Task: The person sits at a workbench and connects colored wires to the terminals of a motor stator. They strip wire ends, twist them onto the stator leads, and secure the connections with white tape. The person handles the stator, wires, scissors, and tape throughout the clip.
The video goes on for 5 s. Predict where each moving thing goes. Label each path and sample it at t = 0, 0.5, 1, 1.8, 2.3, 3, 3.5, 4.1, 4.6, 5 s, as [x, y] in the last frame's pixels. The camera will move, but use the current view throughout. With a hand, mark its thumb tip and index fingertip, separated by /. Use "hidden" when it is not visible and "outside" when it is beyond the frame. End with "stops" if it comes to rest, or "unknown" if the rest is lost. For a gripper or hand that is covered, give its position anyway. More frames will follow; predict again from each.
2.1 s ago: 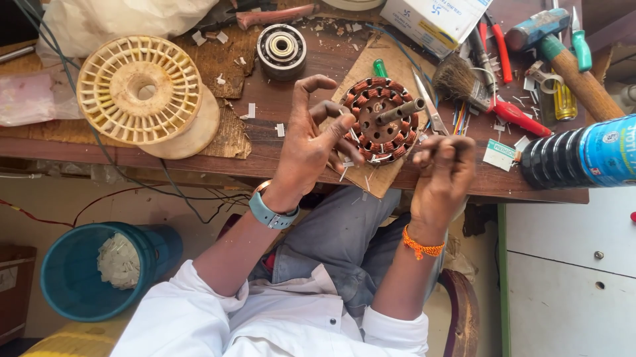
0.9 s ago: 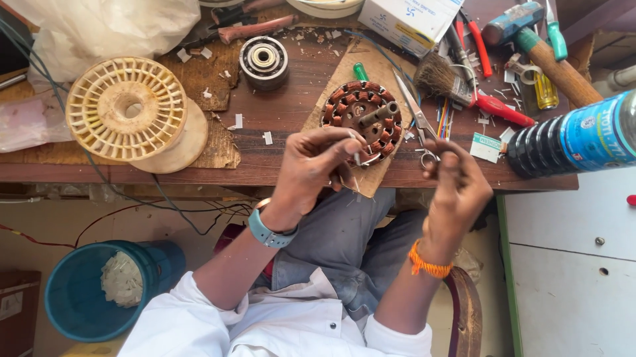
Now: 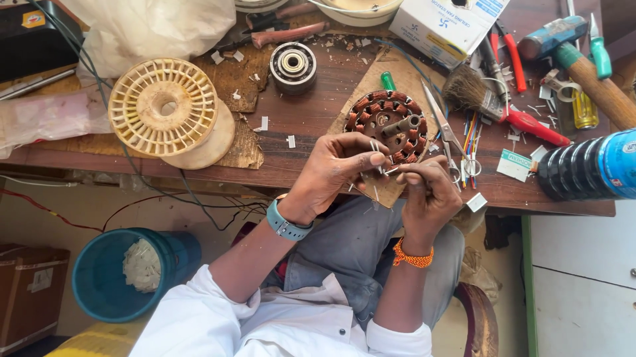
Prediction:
copper-wound motor stator: [386, 131] [386, 131] [379, 117] [379, 121] [375, 122] [372, 123] stops
small white insulation sleeve: [377, 154] [384, 140] [350, 121] [353, 128] [347, 129] [338, 132] [332, 134] [339, 132] stops
left hand: [380, 155]/[385, 148] [382, 132]/[390, 134] [343, 113]/[356, 115] [347, 119]/[358, 122] unknown
right hand: [406, 166]/[405, 164] [418, 163]/[414, 165] [365, 146]/[367, 151] [366, 151]/[369, 158] [357, 153]/[362, 160] [356, 153]/[361, 159] [344, 161]/[352, 167] [349, 156]/[357, 162] [345, 156]/[353, 162] [355, 149]/[359, 154]

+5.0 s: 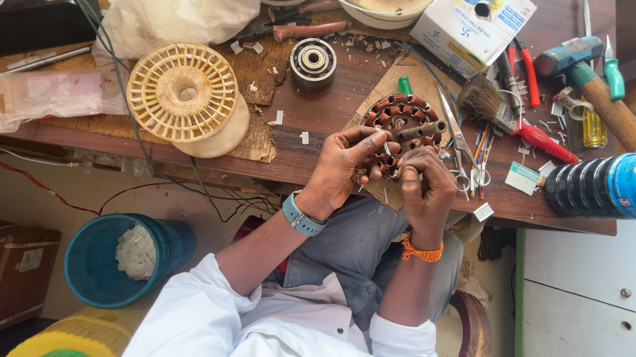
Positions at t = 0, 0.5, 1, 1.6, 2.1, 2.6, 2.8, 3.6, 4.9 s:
small white insulation sleeve: [386, 146] [413, 143] [420, 142] [417, 142] [396, 145] [434, 156] [433, 159] [438, 172] hidden
left hand: [379, 135]/[387, 137] [407, 139]/[413, 135] [419, 143]/[423, 136] [413, 143]/[416, 136] [396, 148]/[400, 141] [433, 159]/[435, 153] [433, 162]/[436, 156] [430, 169]/[435, 165] [414, 180]/[417, 171]
right hand: [404, 166]/[404, 170] [434, 161]/[434, 156] [441, 152]/[447, 153] [441, 156]/[446, 156] [413, 161]/[421, 154] [438, 170]/[447, 155] [443, 169]/[446, 159] [448, 175]/[449, 172] [423, 160]/[428, 154]

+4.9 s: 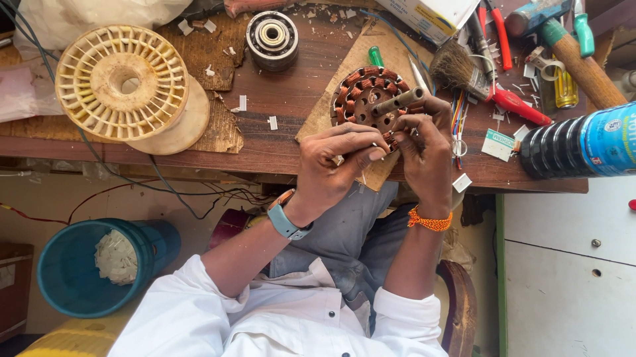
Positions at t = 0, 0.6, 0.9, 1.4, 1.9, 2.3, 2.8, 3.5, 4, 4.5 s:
copper-wound motor stator: [373, 108] [329, 130] [329, 124] [308, 114] [373, 109] stops
small white insulation sleeve: [338, 160] [296, 117] [312, 125] [278, 122] [272, 119] [331, 130] [362, 124] [329, 59] [367, 83] [356, 78]
left hand: [382, 153]/[385, 143] [300, 128]/[298, 121] [312, 135]/[315, 129] [278, 132]/[282, 125] [272, 126]/[279, 119] [328, 138]/[331, 134] [358, 128]/[353, 117] [335, 63]/[340, 57] [357, 73]/[361, 74] [346, 64]/[351, 67]
right hand: [393, 130]/[399, 122] [377, 164]/[373, 155] [336, 146]/[349, 133] [316, 133]/[331, 124] [304, 135]/[312, 126] [336, 137]/[342, 135] [358, 137]/[366, 128] [411, 128]/[411, 133] [395, 119]/[397, 121] [379, 106]/[380, 109]

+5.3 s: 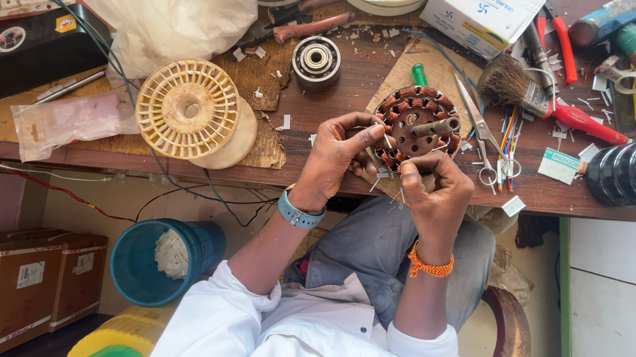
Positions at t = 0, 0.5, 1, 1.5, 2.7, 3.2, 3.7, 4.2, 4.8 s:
copper-wound motor stator: [415, 130] [415, 130] [415, 130] [415, 130] [415, 130] [415, 130] [415, 130] [404, 133] [396, 133]
small white insulation sleeve: [387, 140] [390, 147] [420, 135] [416, 137] [427, 142] [437, 155] hidden hidden hidden
left hand: [377, 128]/[384, 126] [382, 137]/[387, 133] [414, 133]/[412, 128] [412, 139]/[418, 134] [430, 148]/[432, 141] [428, 151]/[431, 143] [429, 192]/[432, 178] [381, 194]/[384, 184] [344, 190]/[347, 181]
right hand: [407, 164]/[408, 166] [403, 162]/[406, 162] [435, 149]/[444, 145] [428, 149]/[432, 144] [436, 148]/[442, 143] [441, 161]/[449, 155] [429, 185]/[440, 176] [401, 175]/[407, 166] [368, 171]/[370, 162]

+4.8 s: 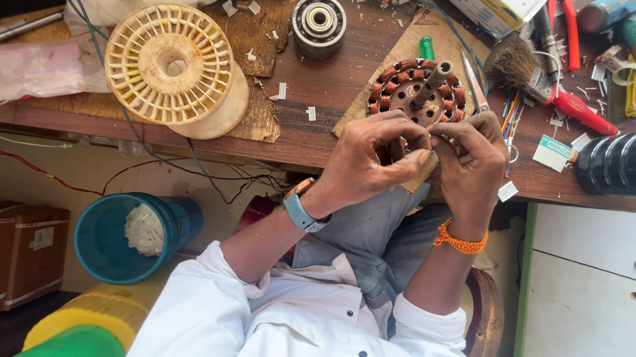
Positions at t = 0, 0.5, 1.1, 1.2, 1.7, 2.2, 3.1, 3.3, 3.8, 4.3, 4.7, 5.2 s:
copper-wound motor stator: [416, 105] [422, 112] [422, 112] [422, 112] [422, 112] [416, 103] [412, 109] [411, 110] [409, 105] [404, 109] [398, 112] [370, 113]
small white insulation sleeve: hidden [416, 144] [441, 154] [445, 155] [469, 164] hidden hidden hidden hidden hidden [415, 172] [405, 157]
left hand: [420, 156]/[423, 146] [373, 137]/[371, 114] [472, 225]/[532, 166] [483, 228]/[542, 167] [448, 151]/[458, 139] [427, 144]/[435, 128] [397, 159]/[395, 133] [390, 166]/[389, 151] [369, 153]/[370, 145] [369, 175]/[358, 139] [401, 194]/[424, 149] [383, 166]/[395, 137]
right hand: [429, 138]/[436, 126] [433, 145]/[439, 138] [468, 188]/[486, 173] [473, 185]/[486, 174] [480, 163]/[478, 152] [436, 147]/[438, 139] [417, 147]/[427, 137] [404, 153]/[414, 146] [385, 147]/[389, 144] [374, 149]/[387, 135] [446, 164]/[451, 169] [447, 166]/[439, 163]

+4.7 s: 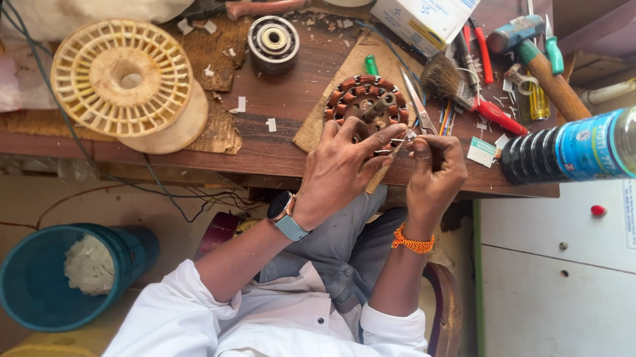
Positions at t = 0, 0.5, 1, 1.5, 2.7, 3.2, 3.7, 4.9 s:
copper-wound motor stator: [366, 114] [355, 115] [355, 117] [354, 111] [354, 106] stops
small white insulation sleeve: [396, 141] [388, 130] hidden hidden hidden hidden hidden hidden
left hand: [386, 162]/[403, 119] [370, 139]/[379, 113] [384, 146]/[403, 126] [384, 139]/[391, 123] [391, 129]/[397, 116] [390, 128]/[392, 114] [395, 130]/[395, 121] [371, 133]/[389, 117]
right hand: [418, 135]/[421, 141] [418, 140]/[411, 139] [400, 154]/[409, 137] [400, 121]/[402, 119] [415, 118]/[461, 100] [412, 120]/[479, 107] [404, 160]/[427, 149] [417, 130]/[418, 126]

